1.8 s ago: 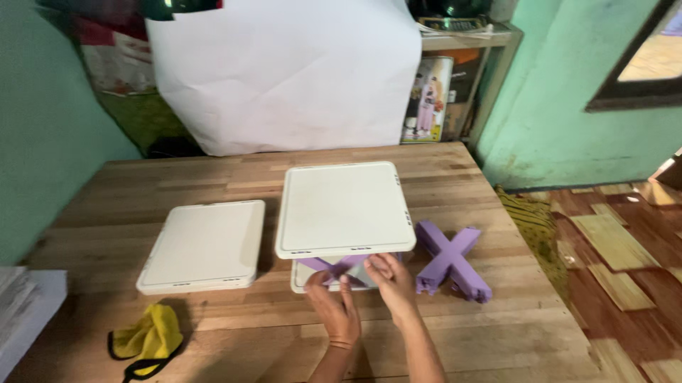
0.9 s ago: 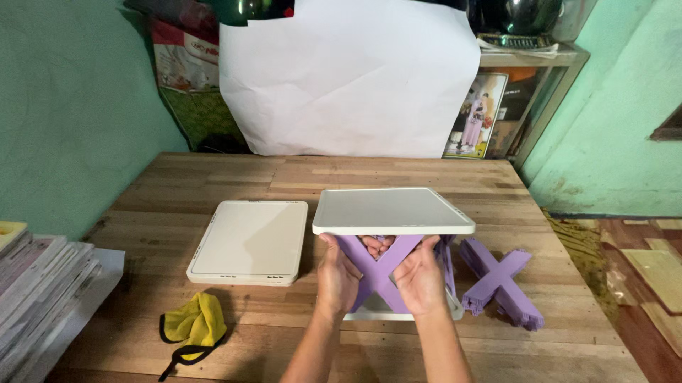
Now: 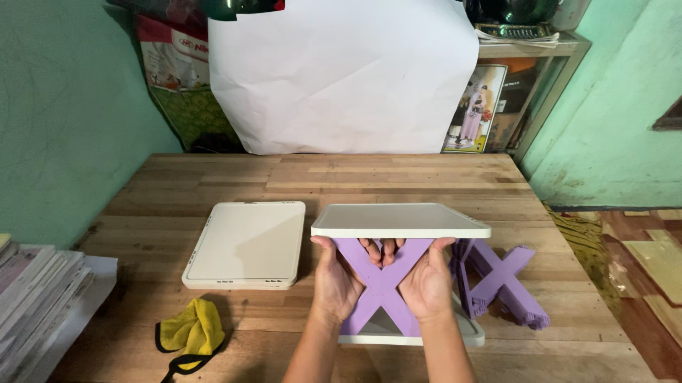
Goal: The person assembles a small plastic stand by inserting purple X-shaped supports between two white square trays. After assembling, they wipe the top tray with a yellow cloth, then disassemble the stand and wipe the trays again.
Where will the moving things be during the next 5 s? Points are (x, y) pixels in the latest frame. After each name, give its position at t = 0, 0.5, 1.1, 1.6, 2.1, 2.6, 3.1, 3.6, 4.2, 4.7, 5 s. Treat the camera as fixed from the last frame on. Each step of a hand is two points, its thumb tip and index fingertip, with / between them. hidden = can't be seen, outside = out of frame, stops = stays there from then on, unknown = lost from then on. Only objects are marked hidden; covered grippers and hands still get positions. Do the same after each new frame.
white square tray: (399, 220) (397, 218) (396, 219) (395, 219) (394, 219) (394, 218) (396, 213) (384, 204) (400, 187) (407, 187) (402, 192)
white square tray: (396, 324) (395, 325) (395, 327) (391, 327) (394, 325) (393, 329) (394, 320) (388, 295) (399, 281) (402, 276) (402, 288)
purple X-shaped support: (382, 285) (382, 286) (380, 286) (379, 288) (379, 291) (378, 295) (380, 284) (355, 262) (337, 245) (339, 228) (334, 242)
purple X-shaped support: (464, 277) (461, 273) (460, 275) (460, 275) (457, 275) (456, 276) (458, 273) (453, 268) (462, 243) (422, 237) (405, 247)
purple X-shaped support: hidden hidden hidden hidden hidden hidden (371, 240) (387, 235) (432, 224) (454, 223) (452, 231)
left hand: (309, 234)/(364, 247) (308, 231)/(362, 247) (307, 232)/(361, 248) (308, 240)/(361, 249) (305, 239)/(360, 253) (302, 241)/(353, 266) (337, 239)/(352, 250) (318, 209)/(336, 228) (307, 197)/(328, 210) (333, 214)/(333, 216) (368, 216)/(382, 217)
right hand: (452, 233)/(406, 239) (451, 222)/(407, 244) (454, 225)/(406, 244) (458, 231)/(405, 248) (460, 227)/(405, 249) (463, 237)/(400, 259) (462, 231)/(398, 234) (492, 237)/(476, 247) (464, 244)/(458, 243) (416, 242)/(427, 252) (401, 249)/(408, 261)

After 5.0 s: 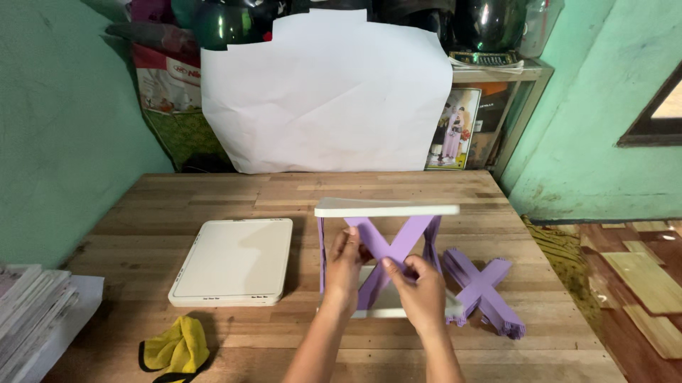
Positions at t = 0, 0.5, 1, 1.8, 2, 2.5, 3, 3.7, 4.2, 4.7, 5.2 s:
white square tray: (386, 207) (387, 218) (385, 225) (383, 224) (381, 222) (382, 221) (379, 221) (382, 220) (387, 218) (397, 222) (391, 215)
white square tray: (386, 298) (385, 315) (379, 327) (381, 333) (380, 330) (372, 319) (371, 311) (377, 310) (380, 309) (383, 303) (379, 299)
purple X-shaped support: (322, 255) (323, 248) (319, 275) (321, 266) (321, 264) (322, 259) (331, 223) (336, 240) (342, 239) (378, 252) (381, 253)
purple X-shaped support: (389, 259) (381, 282) (381, 293) (380, 300) (379, 298) (372, 286) (350, 276) (346, 275) (337, 276) (319, 271) (317, 260)
purple X-shaped support: (432, 243) hidden hidden hidden hidden hidden (436, 281) (441, 278) (445, 276) (431, 271) (403, 267)
left hand: (353, 230)/(367, 231) (317, 231)/(365, 231) (315, 234)/(368, 259) (305, 240)/(359, 258) (305, 239)/(358, 255) (351, 253)/(355, 258) (333, 240)/(342, 244) (325, 240)/(334, 237) (317, 237)/(329, 239) (309, 238)/(308, 239) (346, 244)/(345, 239)
right hand: (385, 261)/(393, 273) (461, 239)/(403, 236) (459, 241)/(405, 261) (460, 240)/(403, 267) (457, 238)/(401, 265) (456, 246)/(394, 250) (468, 256)/(453, 257) (456, 258)/(443, 256) (450, 255)/(445, 259) (425, 254)/(434, 254) (420, 252)/(418, 253)

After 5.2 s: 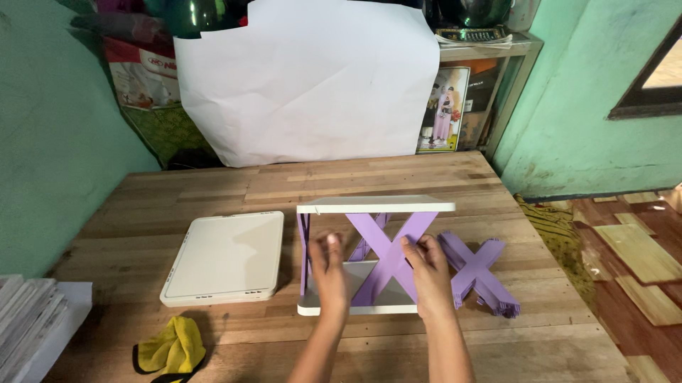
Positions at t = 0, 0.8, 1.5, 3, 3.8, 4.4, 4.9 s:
white square tray: (376, 203) (374, 212) (369, 217) (360, 222) (212, 217) (210, 252) (204, 254)
white square tray: (368, 290) (372, 304) (366, 312) (355, 290) (355, 290) (344, 280) (342, 282)
purple X-shaped support: (368, 243) hidden hidden hidden (330, 213) (340, 212) (336, 213)
purple X-shaped support: (305, 253) (302, 261) (299, 273) (309, 282) (309, 282) (312, 266) (310, 266)
purple X-shaped support: (391, 256) (388, 274) (390, 286) (393, 296) stops
left hand: (330, 237)/(330, 231) (317, 223)/(366, 225) (315, 233)/(369, 248) (328, 256)/(336, 253) (218, 265)/(199, 255) (223, 280)/(207, 280) (216, 285)/(221, 299)
right hand: (407, 240)/(406, 241) (463, 230)/(402, 233) (462, 231)/(410, 255) (445, 257)/(430, 255) (341, 272)/(350, 244) (371, 296)/(376, 280) (368, 298)/(373, 281)

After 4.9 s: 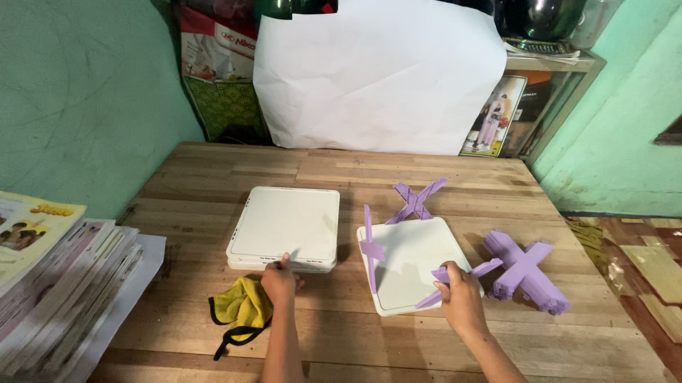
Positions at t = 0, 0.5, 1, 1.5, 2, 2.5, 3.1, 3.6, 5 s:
white square tray: (413, 265) (414, 263) (398, 233) (410, 226) (428, 226) (408, 209) (423, 204) (430, 207) (428, 220)
purple X-shaped support: (413, 201) (421, 200) (449, 205) (444, 233) (454, 286) (423, 286) (452, 275) (459, 279) (460, 203)
purple X-shaped support: (371, 249) (363, 233) (418, 176) (461, 178) (478, 203) (446, 186) (451, 192) (456, 195) (467, 161)
purple X-shaped support: (458, 282) (456, 284) (441, 282) (447, 267) (466, 249) (464, 225) (470, 219) (478, 220) (475, 243)
left hand: (286, 254)/(288, 268) (360, 278)/(351, 277) (404, 273)/(395, 259) (423, 287)/(399, 239) (408, 273)/(404, 244) (402, 265)/(396, 238) (420, 253)/(417, 225) (418, 259)/(418, 228) (429, 282)/(406, 246)
right hand: (437, 282)/(444, 268) (433, 282)/(443, 272) (451, 266)/(460, 262) (479, 248)/(477, 249) (469, 235)/(538, 220) (401, 268)/(412, 235) (416, 253)/(427, 220) (419, 255)/(431, 223) (430, 229)/(434, 221)

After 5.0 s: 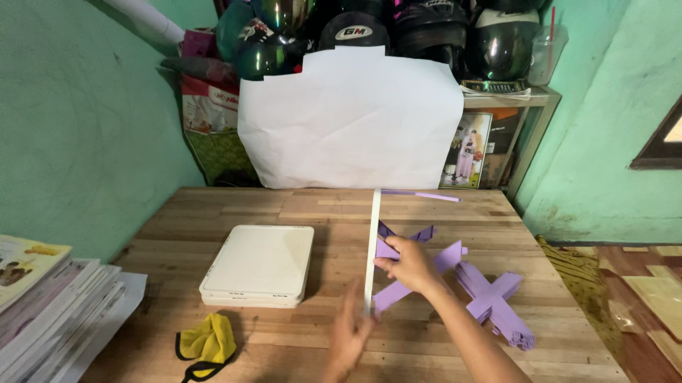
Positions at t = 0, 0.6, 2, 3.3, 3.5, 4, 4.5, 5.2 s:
white square tray: (372, 252) (363, 262) (360, 256) (358, 255) (357, 254) (367, 250) stops
purple X-shaped support: (403, 235) (398, 246) (391, 233) (386, 225) (387, 226) (397, 224) (404, 229) (401, 232)
purple X-shaped support: (419, 195) (412, 209) (398, 203) (382, 194) (383, 196) (397, 200) (407, 209) (407, 214)
purple X-shaped support: (416, 272) (406, 303) (412, 305) (413, 282) (410, 271) (441, 253) (494, 295) (490, 297)
left hand: (376, 314)/(356, 279) (371, 241)/(370, 234) (364, 254)/(361, 253) (355, 246)/(348, 238) (356, 248)/(349, 240) (366, 257)/(363, 256) (374, 264)/(364, 254) (373, 273)/(360, 255)
right hand: (375, 261)/(380, 253) (371, 268)/(368, 286) (365, 265)/(386, 295) (383, 298)/(388, 312) (385, 291)/(384, 300) (442, 286)/(454, 276) (505, 308)/(509, 311) (463, 273)/(478, 270)

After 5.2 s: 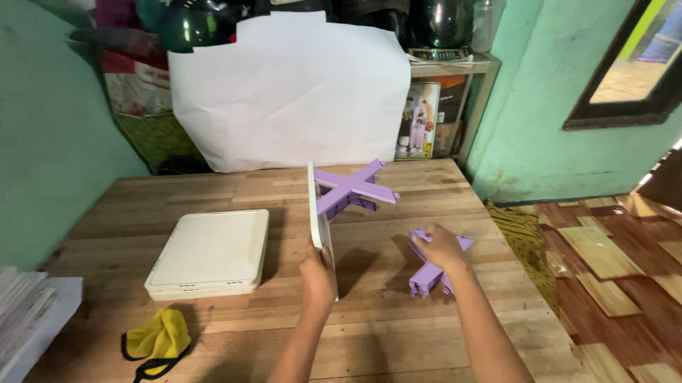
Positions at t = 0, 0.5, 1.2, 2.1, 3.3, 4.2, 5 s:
white square tray: (321, 227) (315, 215) (302, 237) (326, 215) (319, 222) (330, 227) (321, 216)
purple X-shaped support: (350, 203) (335, 186) (313, 162) (368, 185) (367, 194) (399, 218) hidden
purple X-shaped support: (354, 185) (352, 191) (345, 230) (361, 271) (357, 273) (368, 253) (368, 222)
left hand: (324, 248)/(311, 232) (326, 267)/(325, 264) (304, 242)/(293, 228) (324, 260)/(319, 253) (322, 265)/(323, 243) (305, 276)/(306, 254) (311, 264)/(307, 252)
right hand: (414, 237)/(429, 233) (383, 191)/(371, 193) (375, 231)/(363, 224) (333, 222)/(324, 254) (345, 208)/(336, 247) (357, 191)/(346, 213) (305, 261)/(322, 218)

